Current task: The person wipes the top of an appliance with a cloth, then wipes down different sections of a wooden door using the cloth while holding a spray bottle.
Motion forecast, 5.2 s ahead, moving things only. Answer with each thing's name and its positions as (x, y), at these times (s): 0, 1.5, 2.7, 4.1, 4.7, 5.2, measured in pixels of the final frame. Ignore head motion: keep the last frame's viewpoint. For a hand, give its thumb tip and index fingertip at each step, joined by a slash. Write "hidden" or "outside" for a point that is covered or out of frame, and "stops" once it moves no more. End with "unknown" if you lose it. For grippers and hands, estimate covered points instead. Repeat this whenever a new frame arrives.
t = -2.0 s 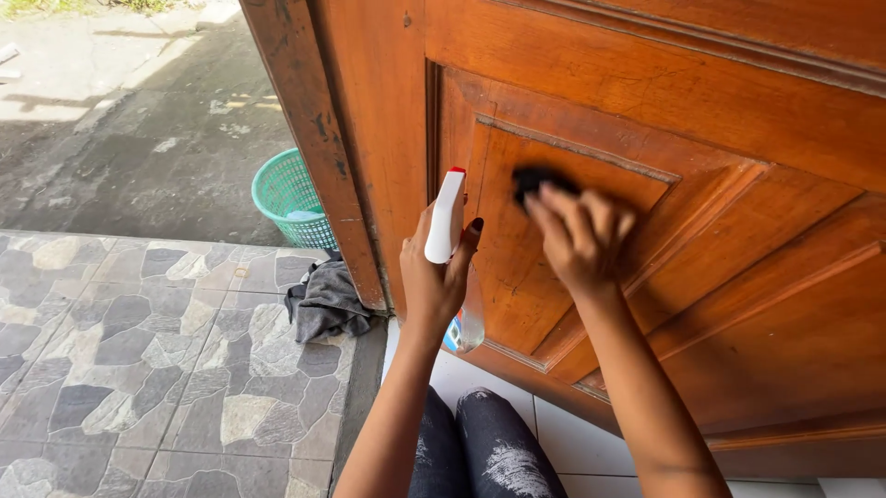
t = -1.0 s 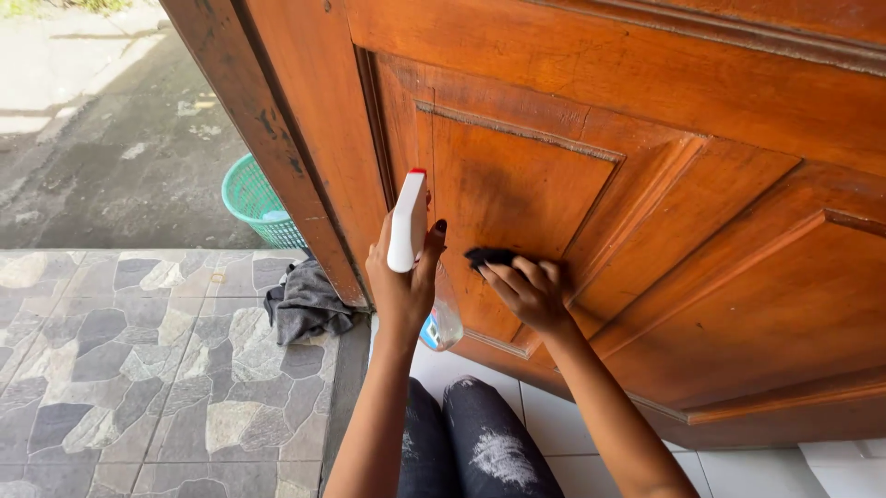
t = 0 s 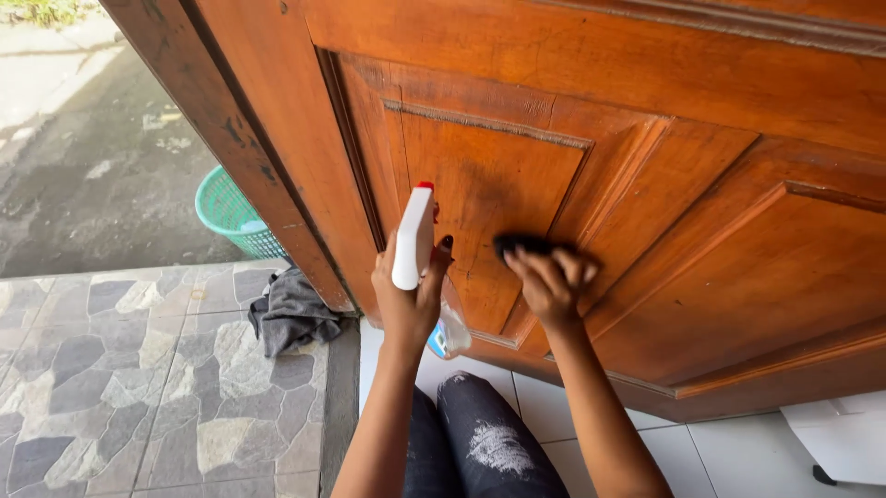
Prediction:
white spray bottle with red nozzle: (431, 273) (457, 230) (557, 297) (504, 325) (440, 324) (408, 312)
small black cloth: (522, 248) (718, 101) (637, 251) (547, 292) (538, 311) (464, 307)
left hand: (446, 243)/(427, 213) (485, 191)/(469, 155) (576, 281)/(562, 257) (530, 310)/(520, 288) (467, 305)/(450, 288) (429, 295)/(410, 274)
right hand: (517, 250)/(508, 248) (703, 115)/(686, 120) (634, 268)/(625, 267) (547, 306)/(540, 299) (541, 319)/(538, 328) (476, 314)/(468, 311)

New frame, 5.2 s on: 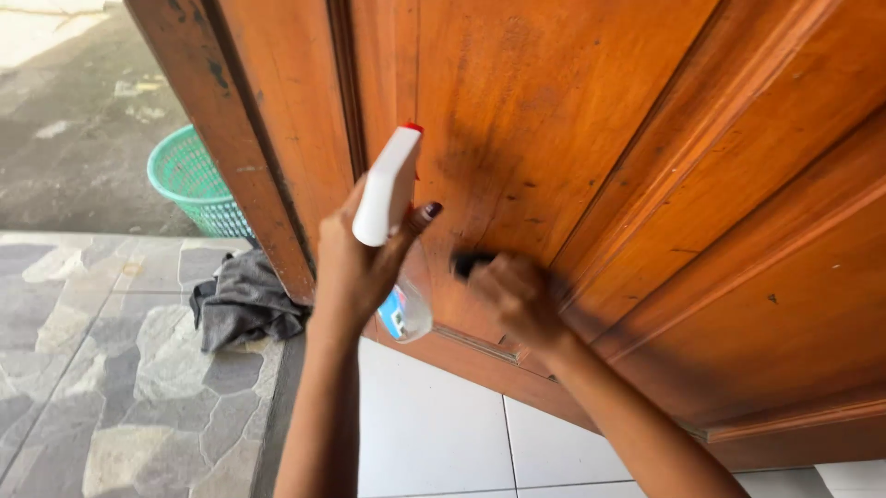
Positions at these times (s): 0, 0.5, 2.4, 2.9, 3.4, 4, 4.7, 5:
white spray bottle with red nozzle: (396, 235) (328, 252) (232, 253) (230, 255) (192, 249) (232, 273) (223, 277) (240, 289)
small black cloth: (472, 264) (431, 252) (226, 72) (278, 211) (271, 240) (261, 79) (311, 267) (344, 315)
left hand: (433, 206)/(405, 178) (360, 217)/(336, 181) (254, 223)/(203, 180) (249, 221)/(215, 187) (213, 233)/(180, 190) (249, 237)/(235, 207) (242, 260)/(228, 229) (275, 272)/(264, 243)
right hand: (487, 275)/(478, 269) (444, 280)/(435, 280) (257, 100)/(253, 85) (290, 224)/(293, 214) (282, 248)/(285, 232) (290, 132)/(264, 116) (313, 284)/(311, 273) (355, 327)/(340, 320)

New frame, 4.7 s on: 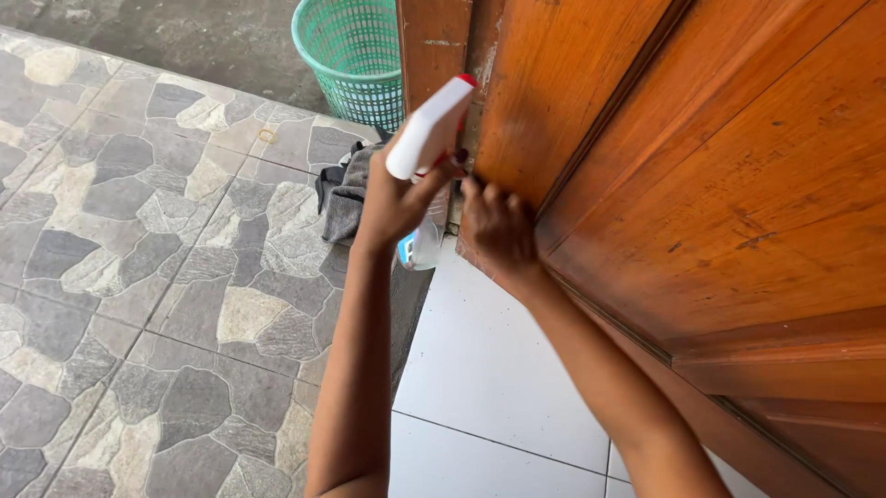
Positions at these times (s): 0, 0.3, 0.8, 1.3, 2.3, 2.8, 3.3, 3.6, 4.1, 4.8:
white spray bottle with red nozzle: (426, 173) (450, 194) (559, 205) (613, 201) (627, 210) (681, 240) (700, 261) (704, 240) (668, 190) (802, 234)
small black cloth: (475, 183) (484, 242) (630, 154) outside (749, 180) (695, 292) (697, 323) outside outside outside
left hand: (454, 159)/(445, 117) (495, 186)/(491, 147) (615, 177)/(607, 131) (675, 172)/(669, 124) (674, 160)/(682, 126) (749, 204)/(747, 174) (774, 221)/(774, 189) (771, 196)/(780, 148) (760, 112)/(759, 56) outside
right hand: (472, 201)/(473, 189) (491, 258)/(478, 246) (626, 173)/(653, 174) outside (764, 218)/(759, 208) (716, 311)/(705, 298) (706, 327)/(698, 315) outside outside outside

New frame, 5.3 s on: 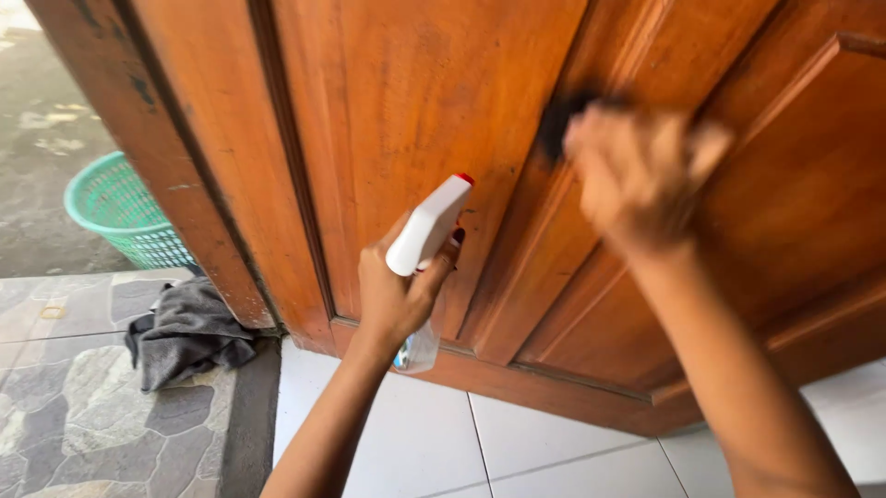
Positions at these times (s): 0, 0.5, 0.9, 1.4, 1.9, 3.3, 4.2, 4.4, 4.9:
white spray bottle with red nozzle: (422, 270) (469, 274) (464, 277) (469, 295) (451, 296) (487, 296) (598, 312) (562, 289) (603, 298)
small black cloth: (569, 122) (521, 278) (540, 275) (666, 119) (544, 257) hidden (603, 289) (646, 185) (591, 299)
left hand: (451, 240)/(448, 217) (497, 244)/(487, 228) (499, 249)/(489, 223) (495, 275)/(497, 253) (483, 279)/(462, 250) (521, 281)/(503, 255) (633, 296)/(622, 257) (603, 279)/(584, 250) (649, 290)/(621, 247)
right hand: (583, 139)/(588, 145) (537, 285)/(529, 286) (553, 279)/(553, 277) (669, 172)/(662, 164) (548, 275)/(550, 278) unknown

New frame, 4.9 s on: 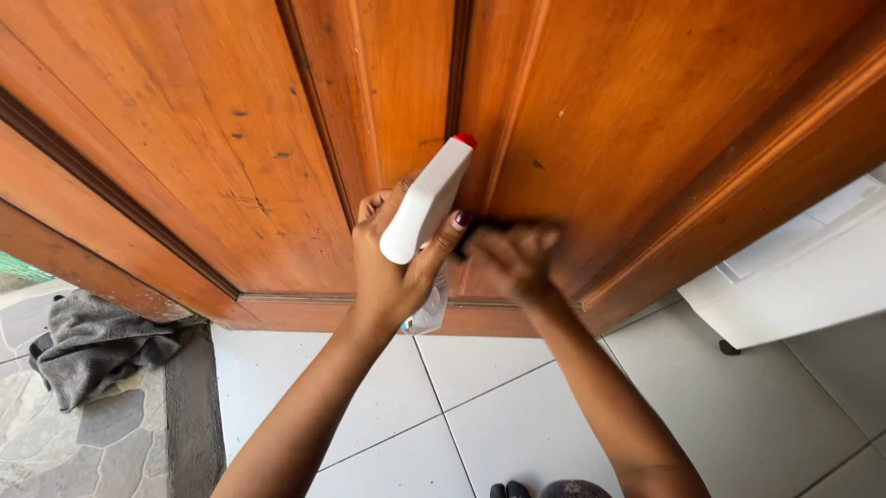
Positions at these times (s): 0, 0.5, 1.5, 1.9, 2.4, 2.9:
white spray bottle with red nozzle: (426, 235) (444, 242) (532, 213) (534, 163) (543, 181) (574, 208)
small black cloth: (480, 232) (499, 298) outside outside outside (853, 49)
left hand: (468, 218)/(442, 174) (481, 229)/(459, 178) (566, 192)/(559, 146) (589, 142)/(565, 105) (594, 168)/(570, 123) (588, 203)/(608, 144)
right hand: (488, 246)/(487, 245) (503, 303)/(496, 297) outside outside (822, 5)/(817, 2) (856, 79)/(860, 70)

